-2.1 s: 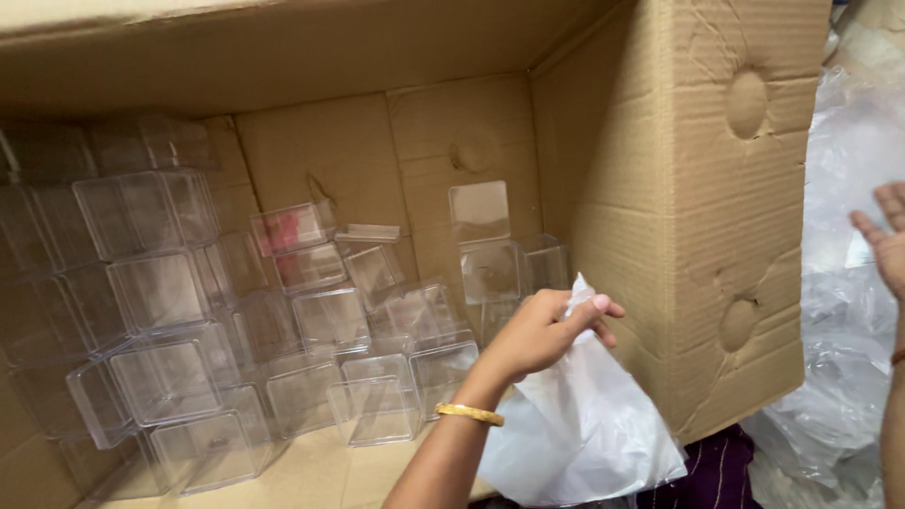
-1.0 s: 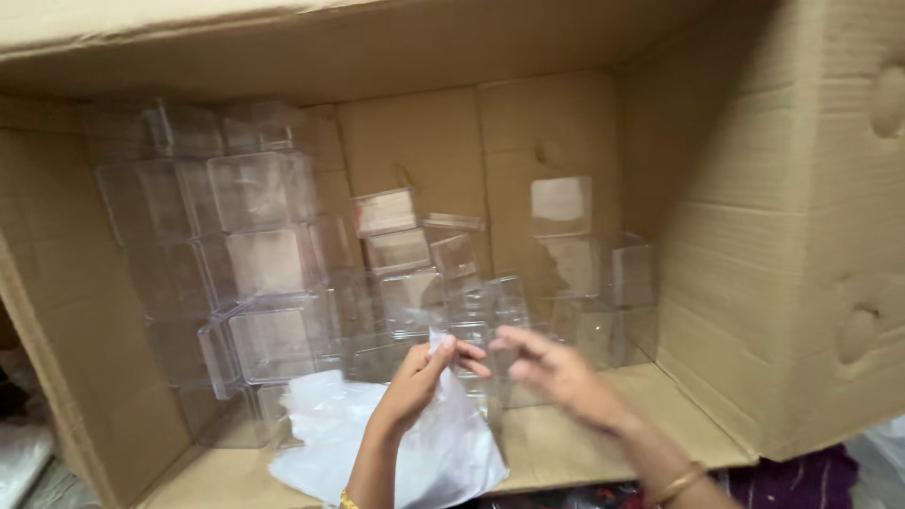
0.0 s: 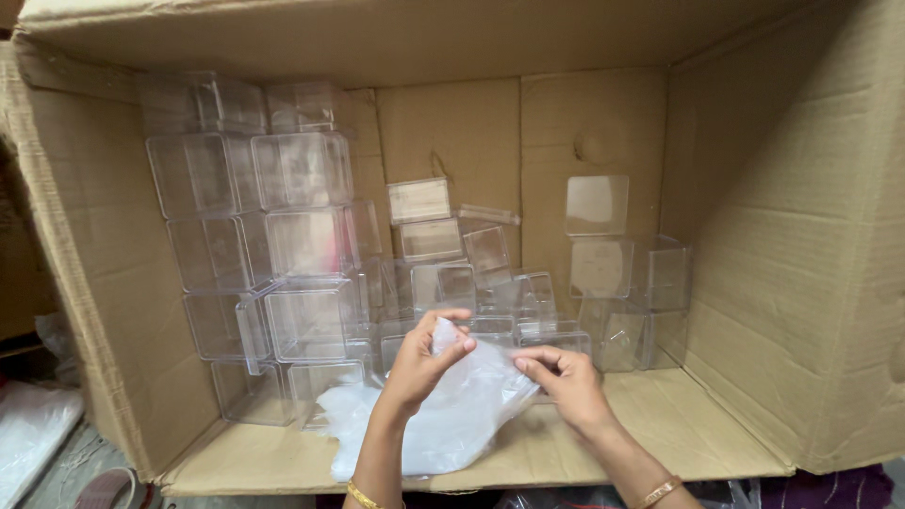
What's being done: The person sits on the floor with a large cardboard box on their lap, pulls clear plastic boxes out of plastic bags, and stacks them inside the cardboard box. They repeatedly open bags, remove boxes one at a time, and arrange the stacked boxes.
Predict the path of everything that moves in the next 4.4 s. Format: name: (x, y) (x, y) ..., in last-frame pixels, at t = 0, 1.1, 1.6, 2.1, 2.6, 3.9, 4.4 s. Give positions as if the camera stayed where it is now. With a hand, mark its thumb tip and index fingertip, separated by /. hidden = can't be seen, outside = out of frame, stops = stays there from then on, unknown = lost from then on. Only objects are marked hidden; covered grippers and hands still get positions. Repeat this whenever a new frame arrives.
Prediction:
bunch of translucent plastic bags: (431, 410) (419, 428) (488, 413) (534, 429) (541, 435) (553, 401) (563, 383)
clear plastic box: (554, 356) (554, 356) (575, 356) (629, 398) outside hidden hidden
thin clear plastic bag: (488, 379) (471, 400) (558, 377) (625, 400) outside hidden hidden
left hand: (472, 344)/(470, 326) (441, 346)/(443, 335) (525, 316)/(531, 318) (567, 316)/(557, 345) (554, 350)/(563, 358) (535, 297)/(554, 319) (551, 315)/(541, 272)
right hand: (521, 364)/(511, 356) (527, 363)/(507, 337) (606, 313)/(596, 306) (627, 371)/(593, 367) outside outside (587, 312)/(577, 312)

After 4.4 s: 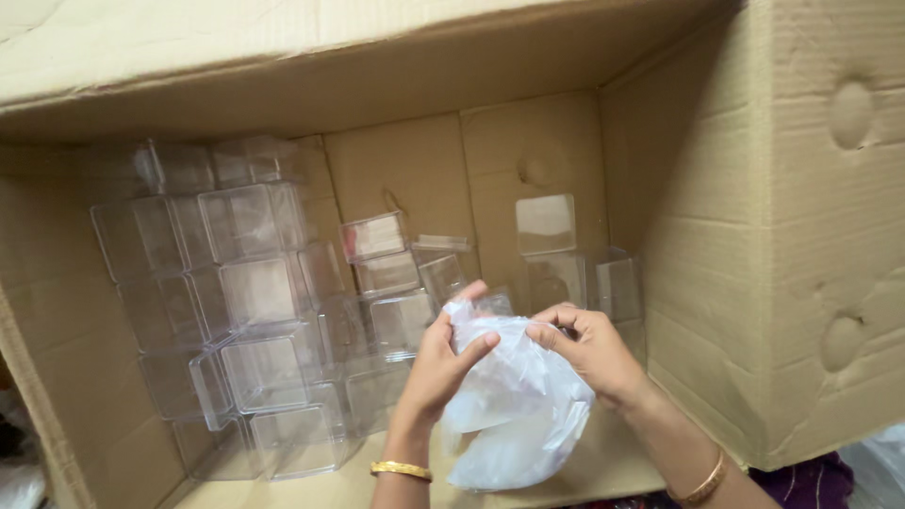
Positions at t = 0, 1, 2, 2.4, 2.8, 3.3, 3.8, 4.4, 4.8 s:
bunch of translucent plastic bags: (516, 403) (491, 431) (513, 406) (519, 413) (511, 438) (464, 412) (462, 344) (684, 439) outside
clear plastic box: hidden hidden (525, 328) (543, 344) (549, 378) (546, 413) (776, 392) hidden hidden
thin clear plastic bag: (530, 375) (513, 405) (524, 358) (538, 371) (543, 398) (540, 396) (784, 372) hidden hidden
crumpled clear plastic bag: hidden hidden hidden hidden hidden hidden (482, 280) (817, 400) (847, 474)
left hand: (496, 337)/(486, 295) (453, 351)/(469, 355) (486, 304)/(479, 290) (513, 320)/(522, 312) (508, 358)/(508, 369) (521, 279)/(526, 281) (454, 265)/(447, 256) outside outside/(865, 451)
right hand: (535, 329)/(528, 330) (555, 353)/(545, 370) (571, 299)/(566, 294) (577, 324)/(567, 307) (561, 367)/(553, 351) (594, 338)/(538, 342) outside/(877, 373) outside outside

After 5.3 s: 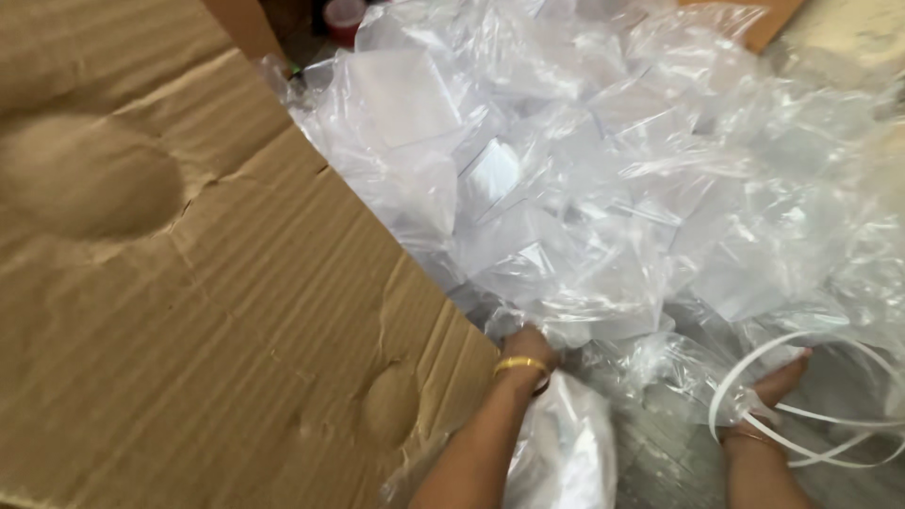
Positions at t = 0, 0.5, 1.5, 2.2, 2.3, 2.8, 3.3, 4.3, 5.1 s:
bunch of translucent plastic bags: (559, 445) (537, 405) outside outside outside outside outside outside outside
white plastic strap: (799, 396) (677, 341) hidden hidden hidden hidden hidden hidden hidden
pile of bagged clear boxes: (594, 191) (556, 156) (308, 393) hidden hidden hidden hidden hidden hidden
left hand: (560, 352)/(534, 332) (504, 294)/(450, 250) outside/(101, 500) outside outside outside outside outside outside
right hand: (795, 318)/(785, 317) (728, 289)/(741, 299) unknown

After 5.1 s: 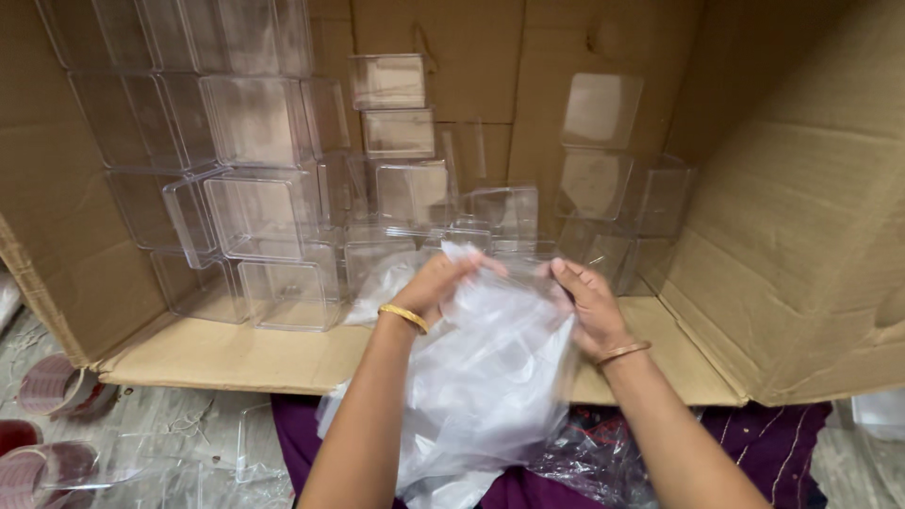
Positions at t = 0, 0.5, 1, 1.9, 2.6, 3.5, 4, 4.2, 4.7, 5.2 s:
bunch of translucent plastic bags: (452, 389) (440, 394) (433, 397) (396, 391) (453, 373) (450, 376) (453, 378) (450, 379) (442, 378) (427, 374)
clear plastic box: (532, 284) (534, 283) (509, 258) (506, 316) (647, 288) (648, 300) stops
thin clear plastic bag: (506, 339) (540, 318) (530, 314) (493, 329) (654, 273) (653, 284) stops
clear plastic box: hidden hidden hidden hidden hidden (486, 259) (481, 257) (469, 248) (469, 253) (450, 252)
left hand: (479, 263)/(483, 282) (483, 263)/(479, 234) (459, 224)/(469, 232) (490, 237)/(490, 249) (477, 250)/(480, 249) (468, 251)/(483, 241) (471, 251)/(488, 243) (432, 237)/(477, 236) (426, 239)/(455, 231) (401, 242)/(440, 229)
right hand: (560, 265)/(547, 272) (573, 268)/(565, 241) (555, 222)/(545, 219) (542, 241)/(484, 261) (670, 248)/(680, 236) (534, 197)/(547, 168) (545, 225)/(538, 205) (505, 248)/(467, 198) (459, 262)/(429, 217) (523, 199)/(524, 188)

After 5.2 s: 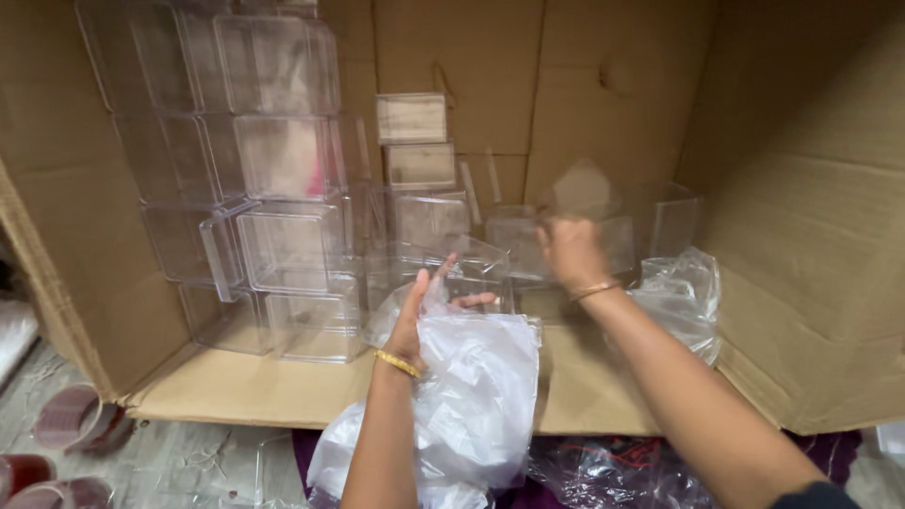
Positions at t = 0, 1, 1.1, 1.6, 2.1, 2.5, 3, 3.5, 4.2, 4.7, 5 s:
bunch of translucent plastic bags: (445, 403) (445, 420) (446, 419) (446, 419) (439, 414) (447, 416) (439, 428) (441, 430) (440, 435) (447, 432) (367, 400)
clear plastic box: (467, 280) (497, 294) (494, 290) (489, 289) (485, 281) (487, 276) (504, 295) (507, 294) (507, 301) (527, 316) (568, 320)
left hand: (420, 271)/(455, 257) (457, 285)/(483, 279) (455, 282)/(482, 277) (453, 285)/(480, 270) (415, 271)/(478, 263) (432, 271)/(480, 266) (459, 285)/(484, 280) (463, 287)/(479, 290) (471, 294)/(486, 292) (482, 305)/(487, 279) (393, 276)/(389, 254)
right hand: (537, 227)/(536, 216) (504, 341)/(503, 256) (512, 324)/(517, 244) (519, 287)/(505, 242) (528, 334)/(535, 229) (521, 316)/(531, 201) (513, 349)/(516, 234) (521, 350)/(523, 234) (514, 359)/(516, 246) (527, 372)/(542, 261) (551, 372)/(541, 284)

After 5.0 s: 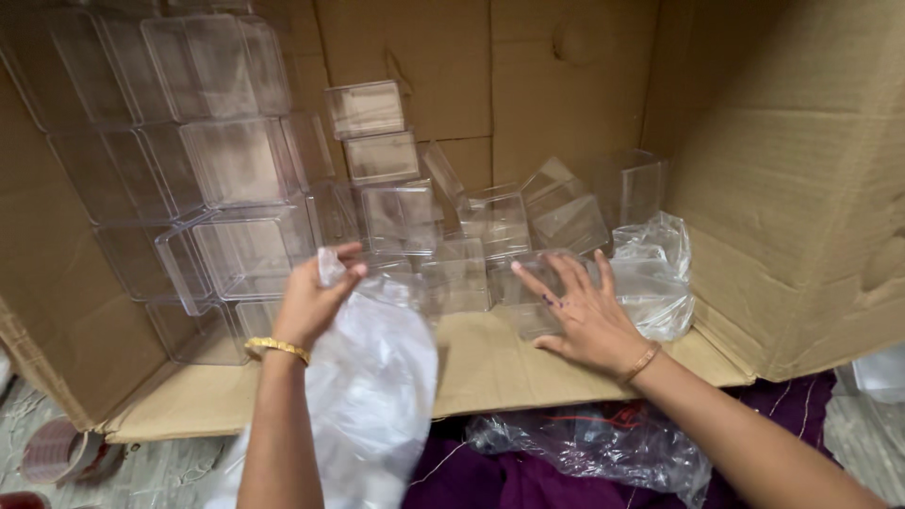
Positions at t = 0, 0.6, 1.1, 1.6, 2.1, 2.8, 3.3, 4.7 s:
bunch of translucent plastic bags: (353, 396) (360, 400) (368, 394) (364, 402) (371, 399) (371, 397) (373, 397) (371, 408)
clear plastic box: (556, 191) (556, 191) (556, 211) (447, 255) (446, 272) (459, 283) (469, 283) (468, 301)
left hand: (366, 271)/(360, 249) (408, 268)/(407, 260) (423, 270)/(431, 263) (441, 285)/(440, 254) (396, 267)/(454, 257) (421, 270)/(468, 270) (426, 272)/(467, 272) (440, 281)/(480, 285)
right hand: (532, 347)/(513, 262) (564, 227)/(546, 174) (571, 235)/(560, 194) (446, 291)/(452, 238) (503, 283)/(503, 249) (481, 339)/(454, 228) (491, 343)/(469, 233) (485, 363)/(469, 249)

